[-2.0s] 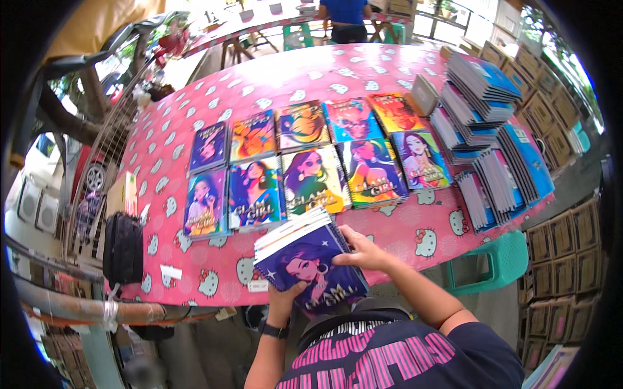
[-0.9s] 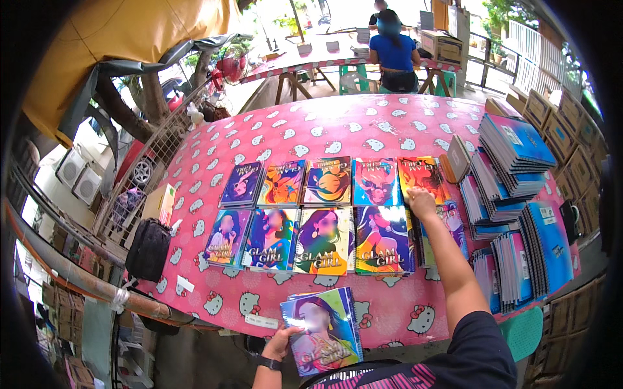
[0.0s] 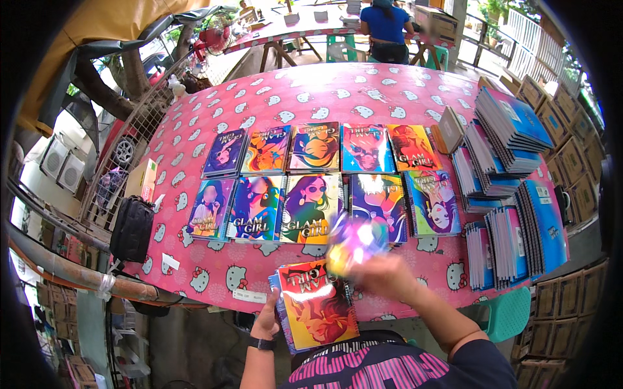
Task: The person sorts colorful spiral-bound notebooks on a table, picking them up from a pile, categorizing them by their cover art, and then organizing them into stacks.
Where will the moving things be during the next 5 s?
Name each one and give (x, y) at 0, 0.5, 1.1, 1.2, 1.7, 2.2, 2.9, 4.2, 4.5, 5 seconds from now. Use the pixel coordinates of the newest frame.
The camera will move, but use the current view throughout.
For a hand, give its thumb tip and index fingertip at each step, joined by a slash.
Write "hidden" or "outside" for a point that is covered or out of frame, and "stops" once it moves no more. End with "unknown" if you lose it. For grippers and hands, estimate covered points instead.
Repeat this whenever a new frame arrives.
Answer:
stack of Glam Girl notebooks: (313, 306) (294, 311) (276, 299) (276, 298) (277, 300) (277, 298) (271, 289) (264, 283) (257, 286) (242, 293)
purple and yellow rainbow notebook: (355, 245) (293, 310) (274, 299) (273, 298) (275, 300) (276, 298) hidden hidden hidden hidden
pink and blue notebook: (367, 148) (367, 147) (276, 208) (276, 208) (276, 208) (260, 169) (278, 286) (300, 278) (302, 293) hidden
cream notebook with sunglasses girl: (311, 208) (311, 208) (311, 208) (311, 208) (311, 208) (311, 208) (314, 200) (263, 280) hidden hidden
brown and orange portrait notebook: (314, 147) (314, 147) (314, 147) (314, 147) (314, 147) (314, 147) (314, 147) (285, 177) (249, 283) (234, 294)
left hand: (283, 293)/(293, 290) (276, 312)/(269, 298) (255, 299)/(261, 296) (254, 298)/(260, 296) (256, 300)/(261, 296) (242, 296)/(255, 289) (251, 301)/(252, 281) (235, 291)/(242, 283) (236, 294)/(245, 294) (230, 310)/(231, 311)
right hand: (364, 278)/(357, 262) (357, 164)/(358, 157) (317, 235)/(318, 222) (333, 226)/(338, 206) (354, 182)/(370, 166) (278, 190)/(283, 174) (313, 226)/(308, 211) (303, 191)/(304, 172) (272, 275)/(292, 265) (243, 239)/(242, 211)

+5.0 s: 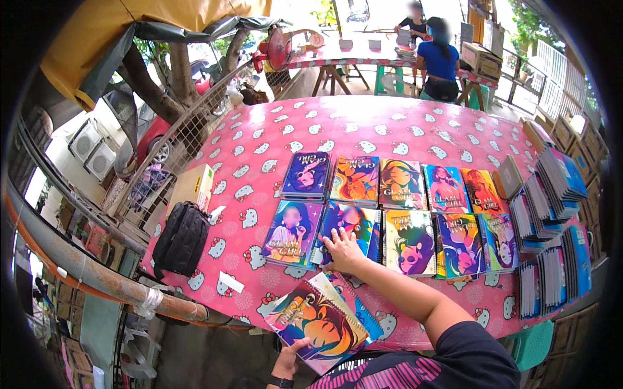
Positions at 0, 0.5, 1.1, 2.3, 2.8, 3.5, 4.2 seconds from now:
stack of Glam Girl notebooks: (321, 323) (324, 326) (325, 325) (332, 335) (327, 329) (339, 317) (357, 329)
blue and teal notebook: (349, 233) (335, 257) (321, 324) hidden hidden hidden hidden
orange and violet notebook: (355, 179) (355, 179) (351, 181) (329, 341) hidden hidden hidden
lilac notebook with blue-haired girl: (292, 232) (292, 232) (292, 232) (299, 287) (323, 327) hidden hidden
navy Glam Girl notebook: (307, 173) (307, 173) (307, 173) (307, 173) (309, 167) (343, 318) (360, 333)
left hand: (306, 340)/(306, 341) (287, 327)/(301, 321) (297, 334)/(304, 333) (277, 331)/(298, 322) (302, 336)/(307, 330) (311, 334)/(309, 320) (332, 337)/(346, 327)
right hand: (325, 267)/(326, 237) (354, 291)/(342, 286) (345, 211)/(352, 184) (330, 279)/(310, 280) (316, 182)/(315, 176) (351, 300)/(348, 288) (377, 324)/(388, 291)

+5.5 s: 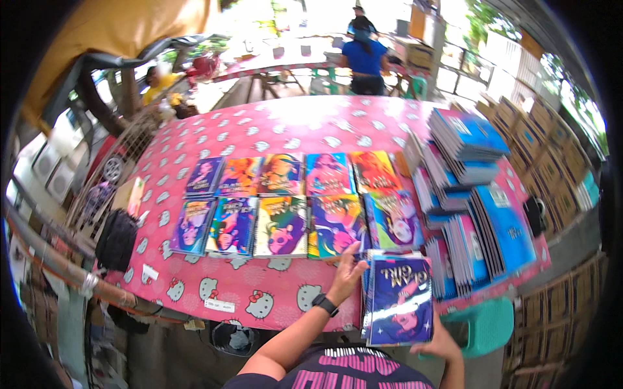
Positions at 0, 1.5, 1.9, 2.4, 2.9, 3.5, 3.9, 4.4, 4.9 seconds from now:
stack of Glam Girl notebooks: (398, 299) (401, 282) stops
navy Glam Girl notebook: (401, 300) (407, 281) stops
green and purple notebook: (394, 220) (394, 220) (394, 215) (388, 209) (292, 227) (259, 234) hidden hidden hidden
red and orange notebook: (375, 171) (375, 171) (375, 171) (375, 171) (375, 169) (271, 223) (253, 236) hidden hidden
purple and yellow rainbow notebook: (339, 225) (339, 225) (339, 225) (339, 225) (339, 225) (339, 225) (340, 228) (257, 238) (249, 244)
stack of Glam Girl notebooks: hidden hidden hidden hidden hidden (275, 229) (257, 239) (257, 241) (245, 243)
left hand: (363, 263)/(355, 244) (236, 274)/(239, 269) (243, 263)/(247, 258) (300, 229)/(307, 225) (284, 229)/(282, 219) (253, 224)/(264, 222) (243, 234)/(242, 226) (242, 232)/(245, 229) (225, 234)/(227, 231)
right hand: (412, 345)/(433, 298) (275, 294)/(277, 272) (373, 209)/(377, 207) (381, 209)/(385, 210) (358, 184)/(372, 175) (284, 223)/(287, 210) (325, 269)/(327, 246) (264, 249)/(260, 242) (310, 185)/(314, 179)

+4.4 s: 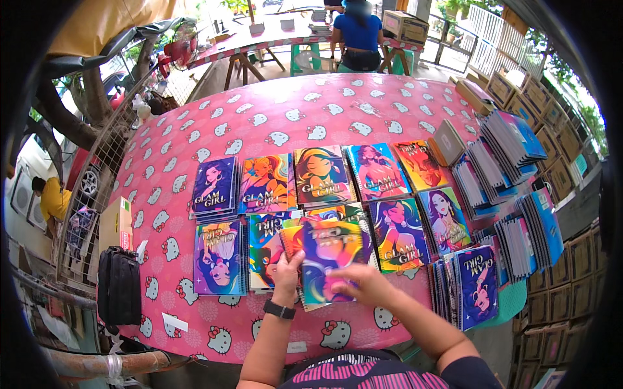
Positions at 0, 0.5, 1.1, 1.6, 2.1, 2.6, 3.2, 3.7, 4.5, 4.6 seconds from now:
purple and yellow rainbow notebook: (329, 261) (309, 265) hidden hidden hidden hidden hidden hidden hidden hidden
pink and blue notebook: (377, 171) (375, 168) (268, 279) (260, 253) (258, 256) hidden hidden hidden hidden hidden
cream notebook with sunglasses girl: (348, 240) (348, 240) (343, 239) (278, 300) (285, 301) hidden hidden hidden hidden hidden
brown and orange portrait notebook: (323, 175) (323, 175) (323, 175) (323, 175) (302, 185) (251, 342) hidden hidden hidden hidden
blue and teal notebook: (266, 250) (266, 250) (266, 250) (266, 250) (266, 250) (273, 257) (250, 352) (243, 366) hidden hidden
orange and violet notebook: (266, 183) (266, 183) (266, 183) (266, 183) (266, 183) (266, 183) (270, 178) (233, 300) hidden hidden
lilac notebook with blue-haired girl: (219, 257) (219, 257) (219, 257) (219, 257) (219, 257) (219, 257) (219, 257) (219, 257) (251, 350) (249, 351)
navy Glam Girl notebook: (214, 185) (214, 185) (214, 185) (214, 185) (214, 185) (214, 185) (214, 185) (214, 185) (227, 175) (222, 180)
stack of Glam Girl notebooks: (326, 263) (303, 264) (270, 280) (275, 293) (279, 294) (253, 337) (252, 343) (245, 359) (248, 346) (246, 347)
left hand: (299, 252)/(298, 246) (276, 258)/(276, 251) (249, 286)/(244, 277) (249, 286)/(247, 278) (245, 288)/(247, 282) (236, 347)/(230, 335) (238, 351)/(229, 338) (217, 364)/(219, 353) (226, 354)/(219, 347) (226, 352)/(219, 345)
right hand: (343, 275)/(338, 267) (369, 186)/(370, 177) (346, 272)/(342, 255) (306, 261)/(298, 253) (313, 212)/(306, 207) (289, 284)/(278, 270) (263, 215)/(259, 200) (265, 307)/(250, 308) (219, 213)/(215, 201) (226, 206)/(222, 195)

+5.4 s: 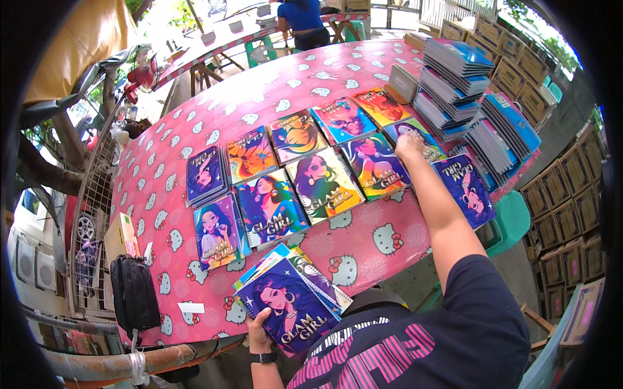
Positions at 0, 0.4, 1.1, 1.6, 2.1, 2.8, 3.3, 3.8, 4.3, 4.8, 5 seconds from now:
navy Glam Girl notebook: (289, 306) (340, 273) hidden hidden hidden hidden hidden hidden hidden hidden hidden
green and purple notebook: (417, 141) (382, 171) (328, 288) hidden hidden hidden hidden hidden hidden hidden hidden
red and orange notebook: (383, 106) (383, 106) (379, 105) (329, 287) (316, 298) hidden hidden hidden hidden hidden hidden
purple and yellow rainbow notebook: (376, 165) (376, 165) (376, 165) (376, 165) (334, 250) (324, 288) (324, 285) hidden hidden hidden hidden
pink and blue notebook: (344, 120) (344, 120) (344, 120) (344, 120) (344, 120) (339, 124) (337, 188) (330, 285) (310, 291) (308, 288) (310, 285)
cream notebook with sunglasses girl: (324, 185) (324, 185) (324, 185) (324, 185) (324, 185) (324, 185) (324, 185) (311, 191) (314, 192) (326, 183) (324, 182)
stack of Glam Girl notebooks: (292, 301) (339, 272) (329, 284) (330, 282) (326, 284) (330, 283) (330, 282) (327, 285) (316, 289) stops
left hand: (268, 311)/(264, 297) (305, 276)/(302, 271) (311, 295)/(293, 287) (304, 290)/(294, 281) (288, 285)/(289, 280) (306, 298)/(299, 288) (296, 287)/(293, 280) (310, 290)/(296, 276) (293, 294)/(281, 279) (292, 294)/(282, 280) (289, 285)/(275, 275)
right hand: (403, 142)/(404, 143) (375, 189)/(370, 181) (384, 114)/(384, 116) (356, 235)/(339, 202) (354, 280)/(337, 269) (357, 133)/(371, 125) (378, 201)/(373, 181) (272, 242)/(254, 218) (281, 243)/(266, 224) (352, 193)/(361, 167) (344, 205)/(335, 192)

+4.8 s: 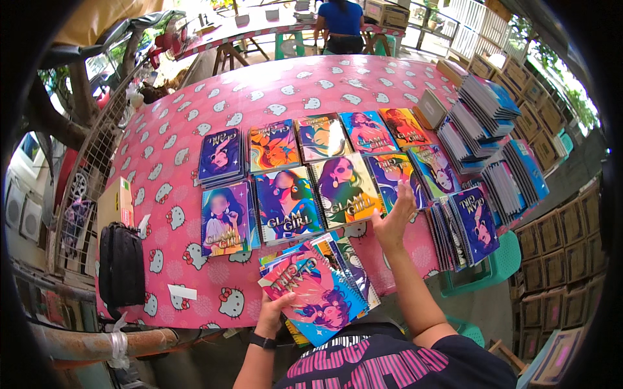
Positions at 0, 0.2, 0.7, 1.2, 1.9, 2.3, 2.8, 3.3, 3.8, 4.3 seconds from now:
cream notebook with sunglasses girl: (348, 190) (343, 188) (310, 299) (310, 299) hidden hidden hidden hidden hidden hidden
brown and orange portrait notebook: (322, 137) (322, 137) (322, 137) (319, 132) (312, 299) (313, 298) (313, 310) hidden hidden hidden
blue and teal notebook: (288, 204) (288, 204) (288, 204) (288, 204) (284, 200) (277, 186) (284, 254) (302, 281) (307, 284) hidden
orange and violet notebook: (273, 146) (273, 146) (273, 146) (273, 146) (273, 146) (273, 146) (273, 146) (273, 146) (267, 142) (302, 277)
left hand: (293, 295)/(283, 279) (292, 286)/(276, 273) (291, 291)/(279, 281) (295, 293)/(278, 281) (292, 291)/(278, 280) (269, 285)/(283, 276) (260, 288)/(284, 278) (286, 300)/(284, 286) (289, 297)/(286, 284) (293, 300)/(291, 287)
right hand: (370, 204)/(385, 182) (357, 214)/(351, 200) (327, 239)/(315, 229) (323, 140)/(321, 137) (279, 240)/(268, 224) (291, 201)/(281, 194) (308, 272)/(297, 270) (296, 214)/(293, 201) (281, 154)/(278, 153) (239, 247)/(229, 234)

